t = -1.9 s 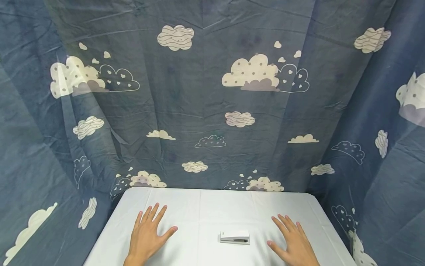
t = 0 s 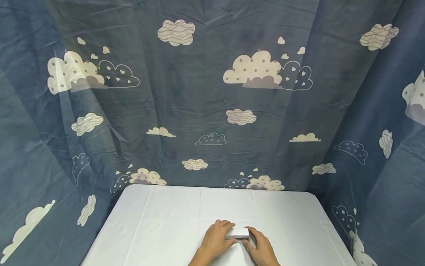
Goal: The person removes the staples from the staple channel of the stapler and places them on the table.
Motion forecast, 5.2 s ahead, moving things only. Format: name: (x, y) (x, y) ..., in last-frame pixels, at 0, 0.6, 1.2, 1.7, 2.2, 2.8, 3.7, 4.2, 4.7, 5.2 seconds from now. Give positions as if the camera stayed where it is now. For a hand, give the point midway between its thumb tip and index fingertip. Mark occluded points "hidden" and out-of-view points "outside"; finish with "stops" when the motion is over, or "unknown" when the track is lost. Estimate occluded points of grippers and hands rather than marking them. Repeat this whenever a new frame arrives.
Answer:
white stapler: (237, 235) (240, 234) (240, 234) (236, 235) (230, 235) (224, 235) (224, 234) (224, 234) (230, 236) (236, 238)
left hand: (242, 231) (244, 230) (244, 228) (240, 225) (231, 224) (218, 226) (212, 232) (215, 221) (233, 224) (242, 230)

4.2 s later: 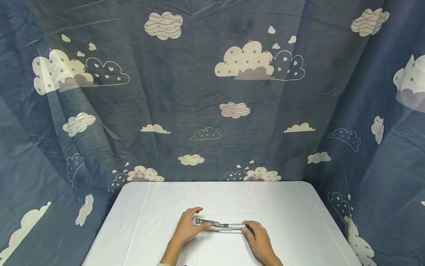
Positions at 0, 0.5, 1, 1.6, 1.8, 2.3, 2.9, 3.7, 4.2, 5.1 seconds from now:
white stapler: (222, 227) (228, 228) (234, 230) (233, 229) (233, 229) (232, 229) (231, 229) (235, 230) (233, 230) (228, 228)
left hand: (213, 215) (231, 216) (239, 222) (237, 225) (236, 226) (235, 226) (235, 225) (239, 224) (238, 223) (232, 220)

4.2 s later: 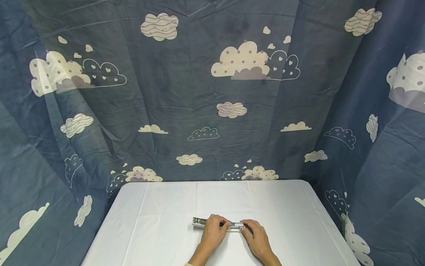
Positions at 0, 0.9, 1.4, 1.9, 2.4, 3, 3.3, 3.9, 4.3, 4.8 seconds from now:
white stapler: (231, 228) (226, 227) (221, 226) stops
silver staple strip: (231, 223) (226, 221) (219, 218) (210, 215) (190, 216) (181, 219) (183, 222) (184, 226) stops
left hand: (235, 222) (230, 218) (222, 216) (213, 213) (193, 213) (185, 217) (186, 220) (187, 224) stops

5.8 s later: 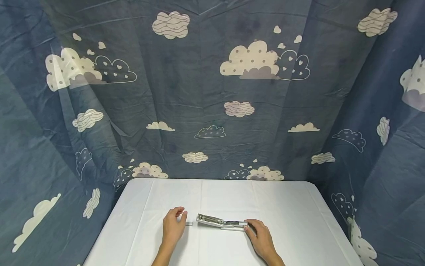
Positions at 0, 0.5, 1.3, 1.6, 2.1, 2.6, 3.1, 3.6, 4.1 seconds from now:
white stapler: (223, 224) (223, 224) (226, 224) (230, 225) (210, 220) stops
left hand: (192, 209) (205, 204) (230, 213) (235, 216) (241, 221) (244, 222) stops

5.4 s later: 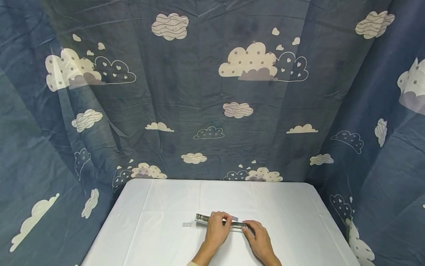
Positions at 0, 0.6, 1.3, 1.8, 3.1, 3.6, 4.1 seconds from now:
white stapler: (232, 225) (222, 224) stops
silver staple strip: (234, 219) (221, 212) (197, 209) (180, 211) (177, 221) stops
left hand: (237, 216) (224, 210) (199, 208) (182, 210) (179, 219) stops

